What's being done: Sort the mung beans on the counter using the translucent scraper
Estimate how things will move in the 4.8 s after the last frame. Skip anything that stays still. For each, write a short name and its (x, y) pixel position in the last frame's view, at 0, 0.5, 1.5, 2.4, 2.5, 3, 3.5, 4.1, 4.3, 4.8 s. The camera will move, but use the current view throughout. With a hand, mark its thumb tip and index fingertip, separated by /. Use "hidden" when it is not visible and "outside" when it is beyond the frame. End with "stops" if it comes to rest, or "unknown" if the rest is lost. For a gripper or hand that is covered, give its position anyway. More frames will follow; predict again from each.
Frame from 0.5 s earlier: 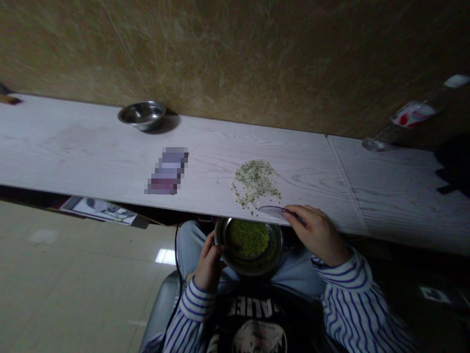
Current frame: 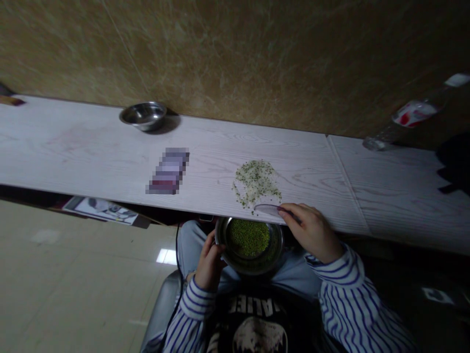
translucent plastic scraper: (269, 209) (269, 210) (262, 207) (255, 213) (252, 216) (256, 209) (259, 199) (255, 204) (254, 205) (258, 207)
right hand: (283, 210)/(276, 210) (284, 213)/(277, 211) (275, 209)/(269, 207) (268, 213)/(262, 213) (266, 215)/(261, 215) (271, 212)/(265, 211) (271, 200)/(265, 198) (267, 204)/(261, 203) (268, 206)/(261, 206) (272, 207)/(265, 207)

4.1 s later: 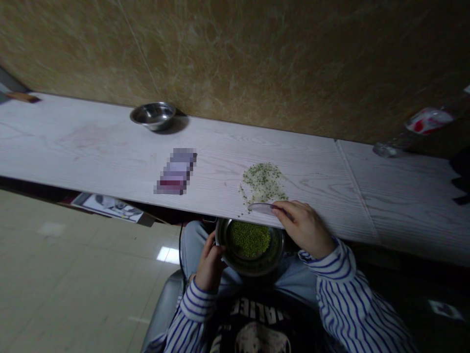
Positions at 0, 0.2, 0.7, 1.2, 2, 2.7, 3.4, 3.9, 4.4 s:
translucent plastic scraper: (262, 208) (261, 209) (265, 210) (263, 209) (263, 214) (251, 215) (258, 204) (260, 197) (251, 191)
right hand: (275, 209)/(269, 207) (276, 210)/(269, 210) (280, 211)/(273, 211) (277, 212)/(270, 210) (277, 215)/(271, 214) (265, 216)/(259, 214) (271, 206)/(265, 204) (266, 204)/(263, 201) (258, 197)/(256, 196)

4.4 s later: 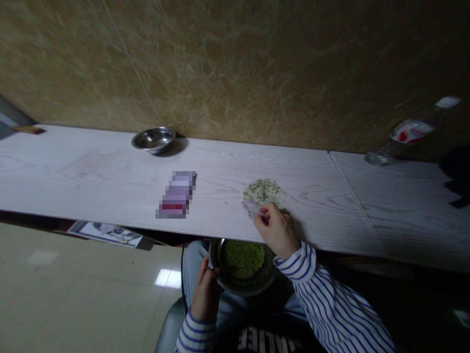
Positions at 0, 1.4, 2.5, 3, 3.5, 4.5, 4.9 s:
translucent plastic scraper: (253, 209) (259, 200) (250, 209) (261, 214) (256, 220) (264, 228) (261, 227)
right hand: (259, 215)/(258, 214) (269, 202)/(266, 201) (260, 210)/(256, 212) (273, 218)/(268, 218) (268, 225)/(263, 224) (276, 233)/(271, 232) (274, 233)/(269, 234)

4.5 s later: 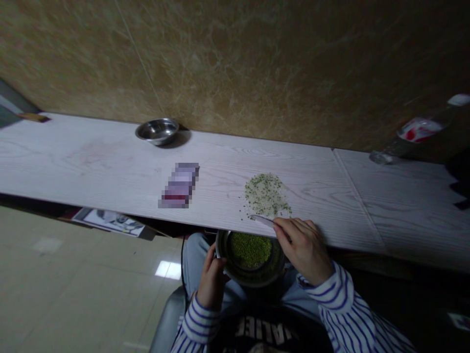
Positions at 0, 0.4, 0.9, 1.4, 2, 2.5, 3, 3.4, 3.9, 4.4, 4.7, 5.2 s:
translucent plastic scraper: (264, 221) (261, 219) (259, 217) (253, 213) (246, 222) (282, 218) (281, 223) (258, 226) (251, 218) (248, 216) (238, 221) (273, 207)
steel bowl of mung beans: (250, 256) (251, 256) (249, 256) (243, 253) (238, 250) (248, 254) (252, 255) (256, 257) (242, 252) stops
left hand: (224, 256)/(221, 239) (224, 256)/(221, 239) (222, 256)/(219, 239) (219, 254)/(216, 238) (213, 252)/(210, 236) (223, 254)/(220, 238) (228, 255)/(224, 238) (232, 258)/(228, 239) (218, 257)/(214, 241) (218, 258)/(213, 241) (218, 258)/(212, 242) (225, 263)/(218, 242)
right hand: (276, 226)/(271, 225) (274, 226)/(269, 226) (272, 222)/(266, 221) (266, 219)/(260, 218) (259, 221)/(255, 223) (296, 222)/(291, 221) (294, 227)/(288, 226) (273, 231)/(268, 230) (265, 222)/(259, 219) (259, 219)/(254, 216) (250, 220)/(245, 218) (285, 212)/(282, 206)

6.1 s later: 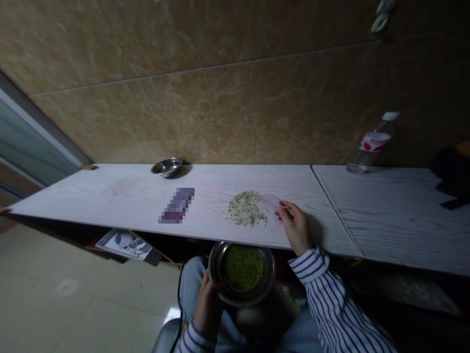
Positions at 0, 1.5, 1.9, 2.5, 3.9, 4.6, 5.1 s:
translucent plastic scraper: (271, 204) (265, 208) (253, 220) (250, 207) (261, 203) (257, 213) (260, 213)
steel bowl of mung beans: (242, 273) (247, 273) (252, 273) (258, 273) (256, 271) stops
right hand: (278, 207)/(279, 204) (271, 205)/(268, 202) (260, 216)/(255, 214) (258, 204)/(253, 202) (269, 203)/(266, 202) (266, 212)/(263, 211) (269, 212)/(265, 211)

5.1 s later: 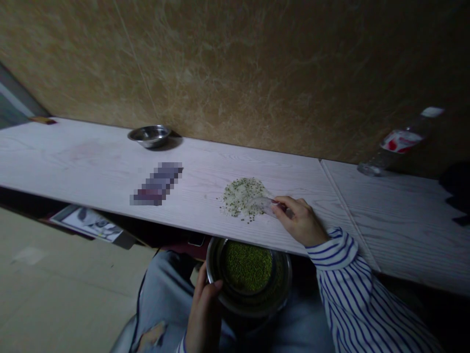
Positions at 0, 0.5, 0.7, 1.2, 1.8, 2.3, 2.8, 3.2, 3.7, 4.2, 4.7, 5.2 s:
translucent plastic scraper: (263, 205) (266, 207) (268, 209) (270, 213) (268, 217) (267, 216) (265, 217) (262, 216) (256, 214) (250, 219) (243, 236) (275, 212)
steel bowl of mung beans: (249, 275) (249, 275) (247, 274) (246, 273) (246, 274) (247, 274) (247, 275) (247, 274) (247, 274) (244, 275) (242, 276) (241, 283)
left hand: (219, 276)/(216, 253) (219, 276)/(216, 253) (218, 276)/(215, 253) (215, 276)/(214, 254) (218, 277)/(215, 254) (217, 277)/(214, 253) (217, 276)/(215, 253) (217, 276)/(215, 253) (217, 277)/(215, 254) (215, 278)/(212, 254) (213, 282)/(211, 256) (212, 290)/(211, 264)
right hand: (275, 206)/(270, 203) (277, 208)/(273, 205) (278, 211)/(274, 207) (281, 214)/(277, 210) (280, 217)/(276, 215) (279, 217)/(275, 214) (276, 217)/(273, 215) (273, 217)/(269, 214) (268, 216)/(263, 211) (263, 219)/(258, 215) (256, 234)/(253, 231) (286, 215)/(285, 210)

